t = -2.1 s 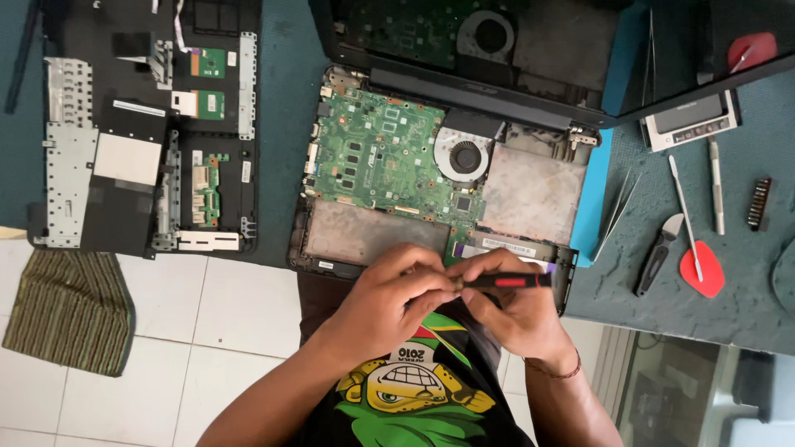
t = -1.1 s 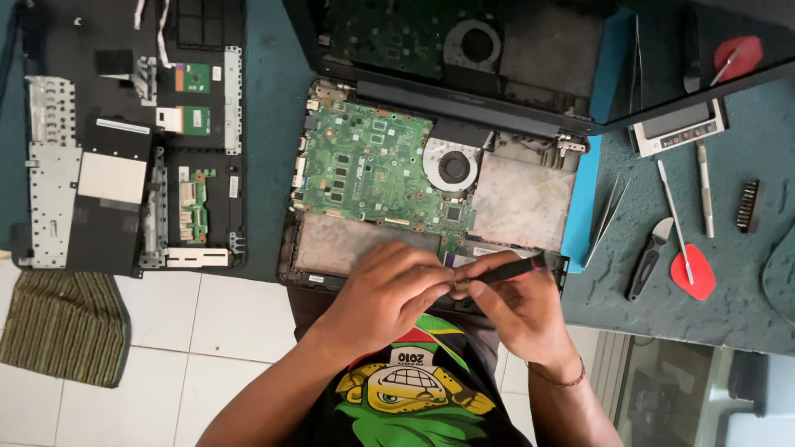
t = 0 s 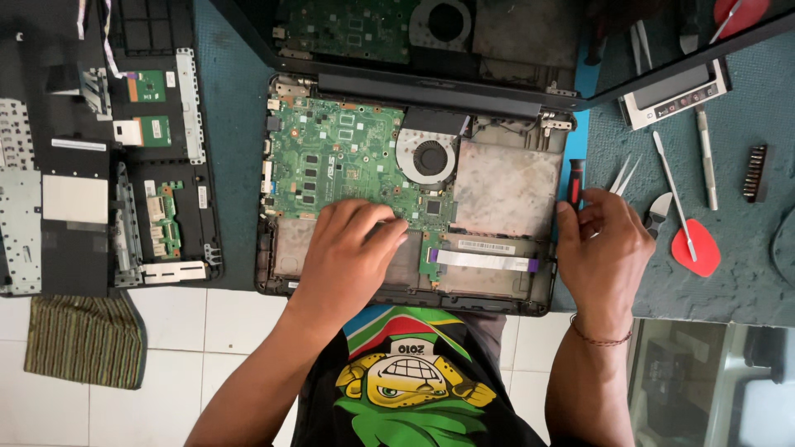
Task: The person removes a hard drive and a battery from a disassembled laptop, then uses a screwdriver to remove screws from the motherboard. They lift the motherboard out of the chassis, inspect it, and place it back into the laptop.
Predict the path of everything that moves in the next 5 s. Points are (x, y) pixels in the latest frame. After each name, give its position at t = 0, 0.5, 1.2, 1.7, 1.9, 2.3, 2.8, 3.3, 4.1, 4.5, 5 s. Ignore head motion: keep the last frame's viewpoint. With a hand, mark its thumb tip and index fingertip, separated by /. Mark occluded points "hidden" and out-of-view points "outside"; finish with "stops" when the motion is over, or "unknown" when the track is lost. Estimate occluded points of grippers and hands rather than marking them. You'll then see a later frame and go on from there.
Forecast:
left hand: (400, 232)/(397, 229) (384, 228)/(384, 219) (342, 222)/(299, 177) (342, 223)/(303, 183) (344, 225)/(306, 185) (387, 223)/(365, 184) (420, 174)/(420, 182) (415, 175)/(421, 177) (413, 178)/(412, 182) (436, 230)/(430, 212) (438, 238)/(431, 205)
right hand: (564, 207)/(582, 197) (506, 209)/(515, 190) (443, 225)/(461, 200) (446, 222)/(465, 203) (445, 222)/(464, 203) (441, 227)/(453, 205) (467, 205)/(466, 182) (456, 207)/(459, 200) (467, 189)/(459, 176) (450, 189)/(442, 187) (452, 172)/(457, 184)

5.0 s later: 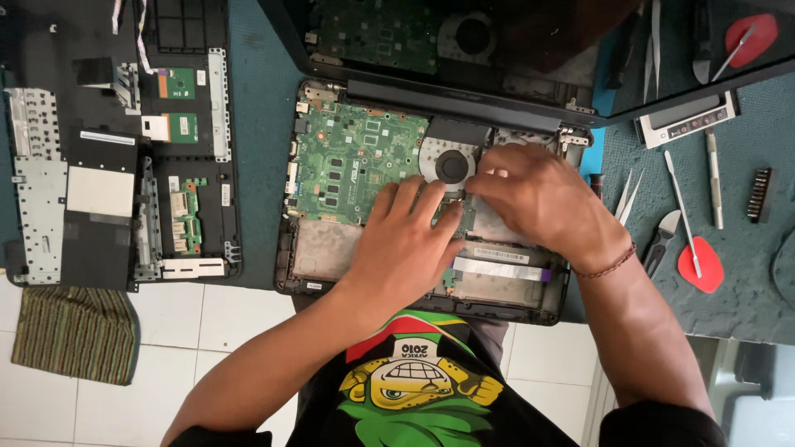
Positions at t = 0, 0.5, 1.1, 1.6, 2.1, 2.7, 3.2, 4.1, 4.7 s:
left hand: (457, 244)/(453, 212) (456, 244)/(444, 200) (456, 243)/(453, 210) (454, 243)/(452, 211) (455, 241)/(450, 211) (452, 242)/(451, 211) (460, 202)/(451, 204) (470, 205)/(459, 205) (453, 197)/(445, 186)
right hand: (476, 181)/(479, 193) (481, 184)/(472, 188) (472, 187)/(476, 185) (471, 184)/(477, 187) (472, 191)/(478, 185) (469, 193)/(473, 186) (481, 186)/(479, 181) (479, 188)/(474, 189) (492, 177)/(492, 180)

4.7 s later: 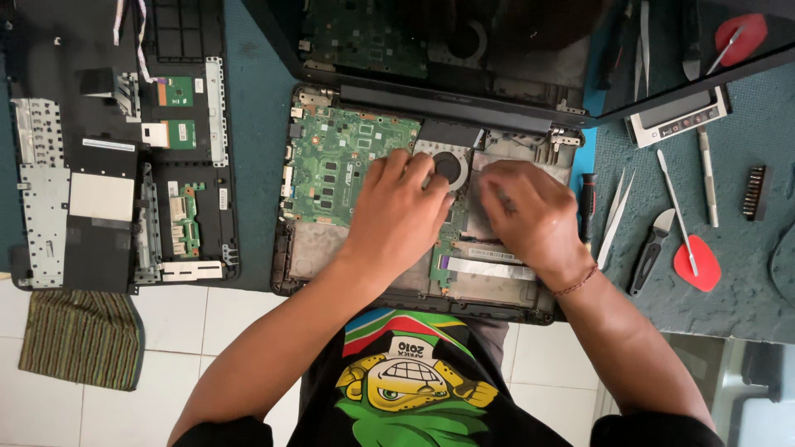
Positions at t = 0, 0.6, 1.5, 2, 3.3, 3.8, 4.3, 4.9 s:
left hand: (445, 198)/(437, 187) (348, 225)/(320, 183) (328, 226)/(281, 169) (327, 226)/(278, 168) (334, 226)/(287, 170) stops
right hand: (482, 177)/(482, 181) (504, 200)/(485, 192) (439, 226)/(461, 206) (442, 223)/(469, 210) (448, 205)/(474, 213) (454, 182)/(473, 210) (456, 180)/(478, 212) (457, 177)/(483, 172)

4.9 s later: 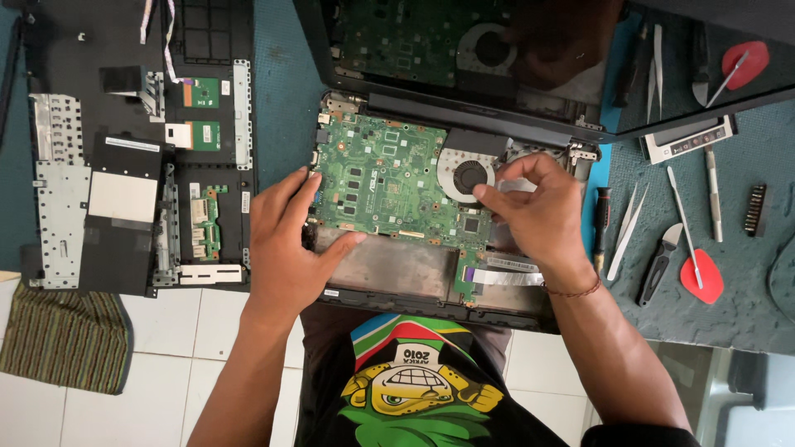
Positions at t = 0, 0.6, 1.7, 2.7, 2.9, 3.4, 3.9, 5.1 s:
left hand: (362, 233)/(317, 176) (341, 234)/(313, 177) (317, 236)/(306, 177) (318, 231)/(315, 178) (318, 230)/(316, 177) (325, 235)/(325, 184) (404, 245)/(411, 240) (376, 249)/(365, 256)
right hand: (480, 187)/(507, 183) (482, 207)/(493, 185) (484, 210)/(496, 183) (475, 208)/(488, 203) (477, 211)/(485, 212) (482, 215)/(488, 207) (489, 198)/(484, 191) (485, 238)/(495, 226)

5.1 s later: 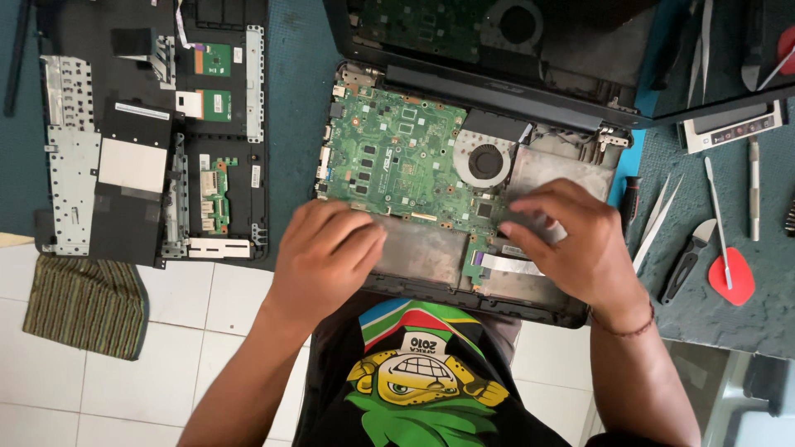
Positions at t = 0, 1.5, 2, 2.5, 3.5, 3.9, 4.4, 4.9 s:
green laptop motherboard with cooling fan: (409, 163) (410, 160) (410, 158) (408, 161) (408, 155) (415, 148) stops
left hand: (388, 230)/(376, 237) (334, 225)/(306, 179) (310, 189)/(304, 156) (308, 184)/(307, 162) (483, 185)/(513, 141) (489, 190)/(526, 145) (490, 193)/(532, 140) (491, 192)/(525, 138)
right hand: (502, 224)/(513, 212) (479, 242)/(510, 201) (479, 239)/(513, 207) (476, 237)/(514, 209) (504, 213)/(511, 208) (511, 211)/(514, 211) (504, 212)/(510, 191) (516, 190)/(507, 185)

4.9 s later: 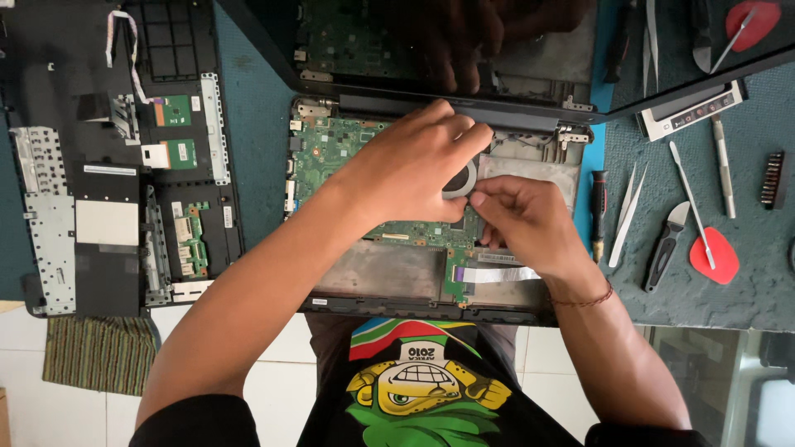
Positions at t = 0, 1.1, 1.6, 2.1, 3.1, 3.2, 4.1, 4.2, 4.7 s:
green laptop motherboard with cooling fan: (365, 170) (374, 181) stops
left hand: (453, 204)/(474, 150) (420, 237)/(425, 214) (438, 250)/(426, 224) (438, 252)/(429, 223) (349, 248)/(278, 170) stops
right hand: (478, 198)/(471, 194) (475, 189)/(471, 204) (478, 188)/(469, 199) (478, 183)/(472, 197) (461, 201)/(467, 201) (462, 200)/(472, 202) stops

